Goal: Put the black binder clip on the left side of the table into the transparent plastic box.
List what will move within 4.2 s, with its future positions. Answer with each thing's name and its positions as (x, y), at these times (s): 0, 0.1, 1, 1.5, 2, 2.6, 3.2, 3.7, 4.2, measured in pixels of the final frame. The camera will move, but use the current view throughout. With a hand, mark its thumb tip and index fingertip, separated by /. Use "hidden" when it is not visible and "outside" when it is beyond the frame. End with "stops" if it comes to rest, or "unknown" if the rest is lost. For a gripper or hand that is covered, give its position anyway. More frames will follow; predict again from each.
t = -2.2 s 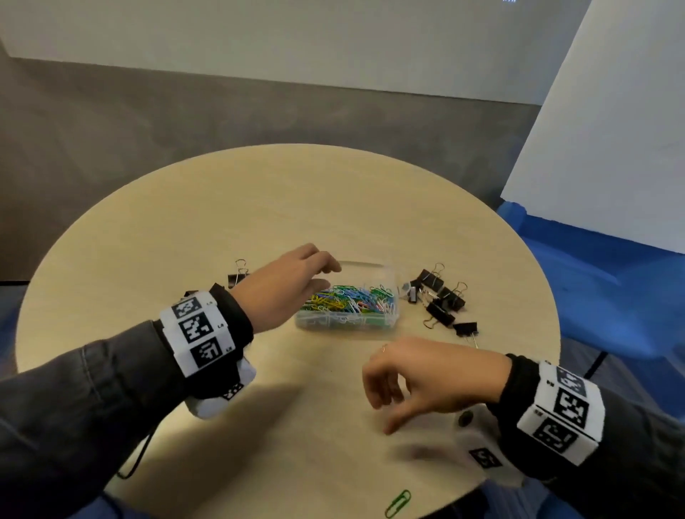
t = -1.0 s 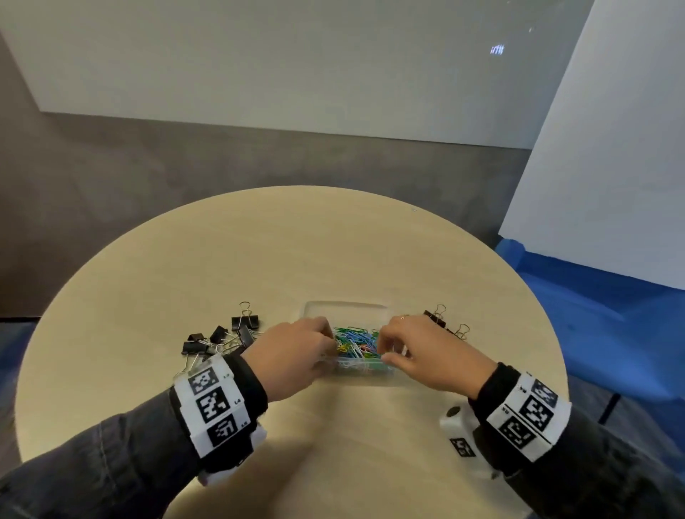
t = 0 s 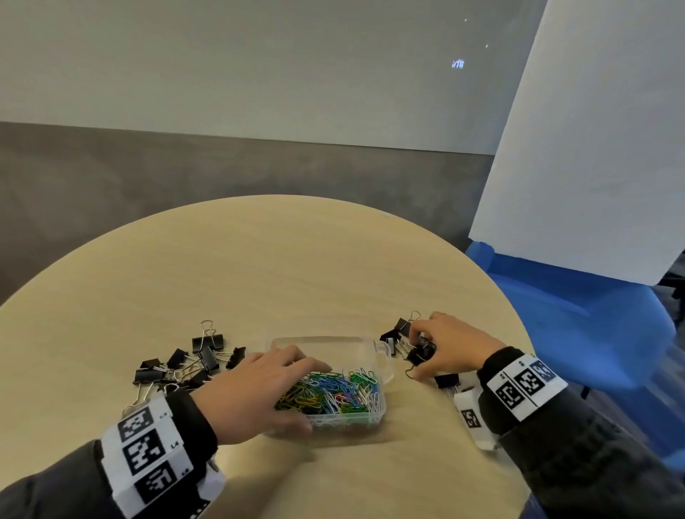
bunch of black binder clips: (422, 351) (422, 351) (426, 336) (347, 343) (345, 353) stops
black binder clip: (404, 326) (404, 326) (404, 326) hidden hidden (406, 328) (348, 347) (345, 346) hidden
black binder clip: hidden hidden (390, 343) (390, 343) (390, 343) (390, 343) (390, 343) (390, 343) (399, 355)
left hand: (323, 418)/(341, 361) (323, 417)/(341, 361) (317, 419)/(337, 374) (329, 366)/(316, 335) (339, 385)/(339, 349) (337, 385)/(345, 358) (334, 385)/(339, 353) (340, 384)/(342, 333) (340, 385)/(347, 350)
right hand: (410, 377)/(409, 345) (415, 369)/(411, 346) (419, 334)/(416, 330) (338, 333)/(341, 328) (371, 329)/(355, 323) (399, 336)/(391, 335) (355, 337)/(341, 346) (388, 306)/(365, 306) (403, 371)/(395, 351)

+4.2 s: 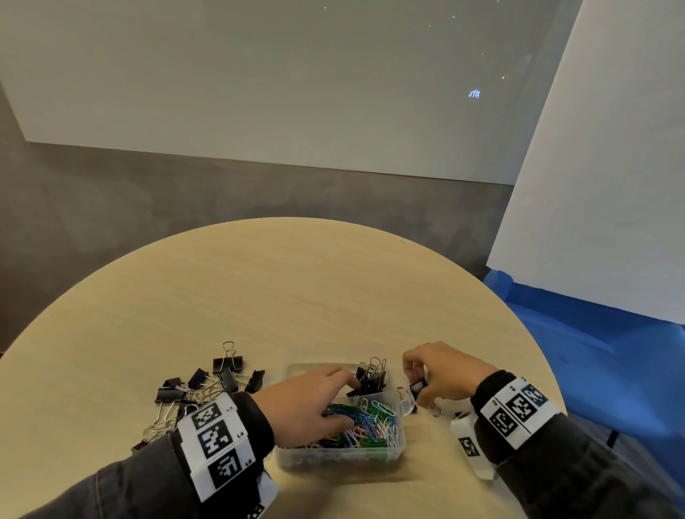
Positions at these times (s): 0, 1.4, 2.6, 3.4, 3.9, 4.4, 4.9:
black binder clip: (420, 388) (355, 356) (375, 362) hidden hidden hidden hidden
small black binder clip: hidden (400, 391) hidden (383, 351) (359, 353) hidden hidden
left hand: (360, 418)/(367, 380) (347, 411)/(342, 384) (389, 407)/(376, 373) (352, 358)/(365, 340) (342, 365)/(351, 357) (337, 361)/(341, 352) (358, 377)/(359, 351)
right hand: (423, 405)/(415, 384) (346, 355)/(352, 349) (416, 399)/(414, 391) (385, 359)/(395, 353) (362, 348)/(377, 350) (363, 349)/(362, 336) (426, 343)/(421, 337)

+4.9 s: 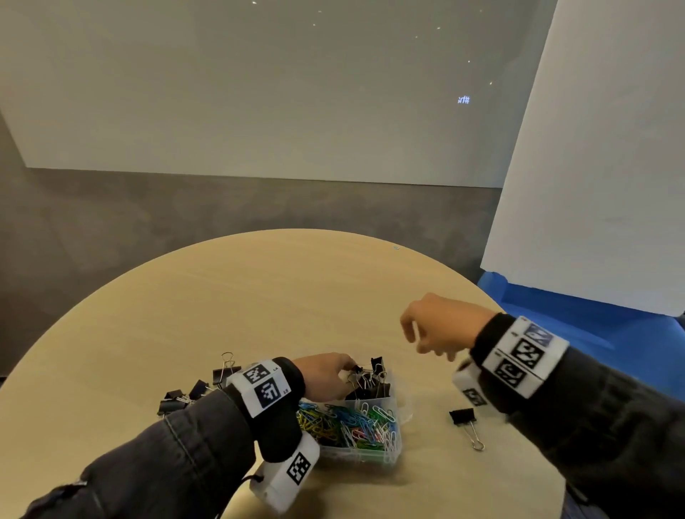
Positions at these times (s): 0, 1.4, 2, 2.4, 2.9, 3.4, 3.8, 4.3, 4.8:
transparent plastic box: (349, 421) (349, 421) (349, 421) (349, 421) (348, 419) (361, 431) stops
black binder clip: (462, 416) (387, 341) (381, 372) (382, 369) hidden hidden hidden hidden hidden
black binder clip: (226, 375) (226, 375) (226, 375) (226, 375) (226, 375) (238, 379) (238, 374) (321, 353) (353, 395)
left hand: (353, 381)/(355, 356) (339, 379)/(352, 366) (345, 388)/(351, 360) (346, 375)/(359, 354) (226, 385)/(235, 349) (240, 397)/(243, 371) (240, 379)/(240, 368) (324, 355)/(322, 345) (342, 401)/(365, 378)
right hand: (417, 345)/(413, 339) (391, 341)/(382, 335) (373, 368)/(368, 363) (380, 349)/(371, 342) (391, 391)/(393, 358) (404, 397)/(391, 355) (403, 397)/(391, 357) (401, 394)/(388, 356) (400, 392)/(389, 354)

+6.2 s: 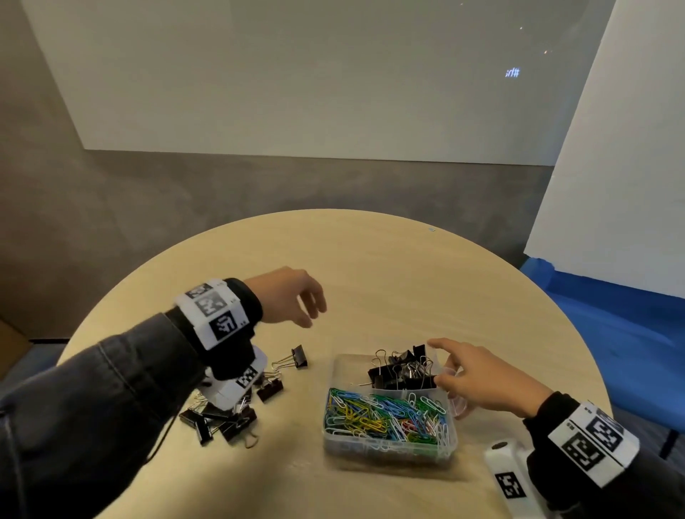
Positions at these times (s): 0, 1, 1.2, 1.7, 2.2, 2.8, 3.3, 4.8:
black binder clip: (300, 356) (349, 323) (361, 347) (373, 350) (388, 363) hidden hidden hidden
left hand: (313, 322)/(325, 310) (355, 337)/(351, 313) (367, 364)/(365, 336) (368, 348)/(374, 336) (374, 342)/(393, 336) (351, 316)/(382, 311) (195, 411)/(229, 354) (267, 382)/(284, 358)
right hand: (434, 375)/(422, 336) (434, 373)/(421, 336) (434, 374)/(422, 337) (434, 373)/(423, 338) (435, 371)/(425, 335) (436, 372)/(428, 335) (320, 372)/(314, 356) (352, 349)/(340, 337)

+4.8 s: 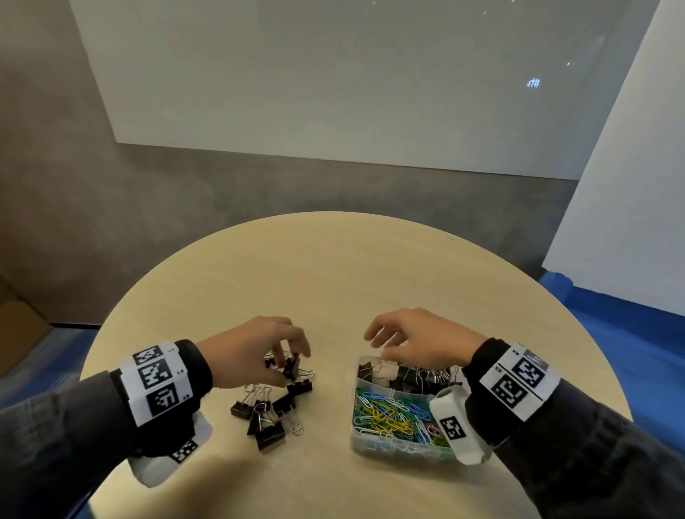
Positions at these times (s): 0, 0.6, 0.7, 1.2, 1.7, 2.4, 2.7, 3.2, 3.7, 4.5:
black binder clip: (290, 367) (387, 354) (400, 349) (390, 376) (384, 380) hidden hidden hidden hidden hidden
pair of black binder clips: (268, 431) (268, 431) (268, 431) (268, 431) (268, 431) (271, 446) (280, 436) (412, 377) (417, 376) hidden
black binder clip: hidden hidden hidden hidden hidden hidden hidden (275, 383) (365, 349) (380, 366)
left hand: (293, 380)/(311, 357) (386, 371)/(399, 317) (383, 377)/(388, 329) (377, 397)/(372, 366) (320, 356)/(329, 339) (262, 432)/(279, 399) (266, 424)/(287, 403) (292, 396)/(312, 372) (376, 361)/(393, 338) (368, 351)/(388, 361)
right hand: (377, 352)/(365, 340) (387, 348)/(390, 349) (400, 342)/(401, 340) (387, 368)/(390, 354) (396, 356)/(396, 358) (285, 429)/(272, 422) (292, 426)/(279, 416) (413, 376)/(405, 370) (433, 366)/(419, 384) (438, 367)/(424, 373)

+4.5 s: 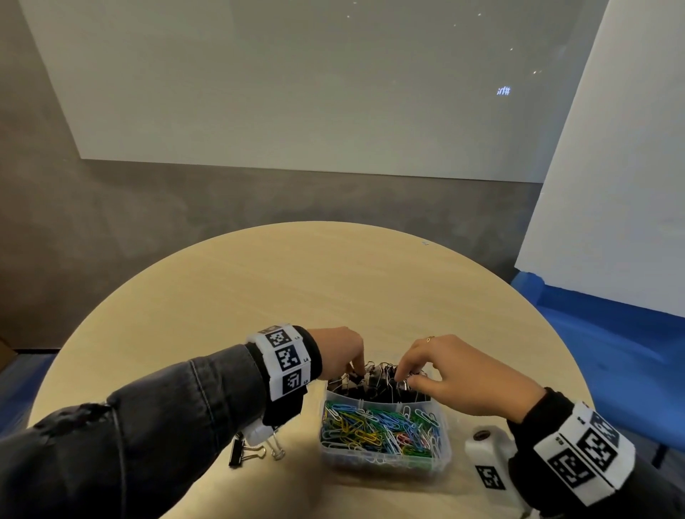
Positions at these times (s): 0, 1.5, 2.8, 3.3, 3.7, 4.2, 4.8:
black binder clip: (238, 453) (270, 461) hidden hidden hidden hidden hidden
black binder clip: hidden (243, 432) (249, 432) (250, 429) (253, 428) (312, 351) (340, 375)
left hand: (338, 362)/(359, 371) (252, 446)/(265, 417) (256, 436)/(269, 434) (253, 438)/(266, 435) (260, 432)/(270, 431) (318, 354)/(327, 358) (342, 355)/(363, 363)
right hand: (403, 375)/(390, 381) (279, 435)/(269, 429) (402, 360)/(405, 356) (423, 383)/(415, 355) (427, 388)/(414, 349) (425, 383)/(411, 346) (424, 383)/(411, 344)

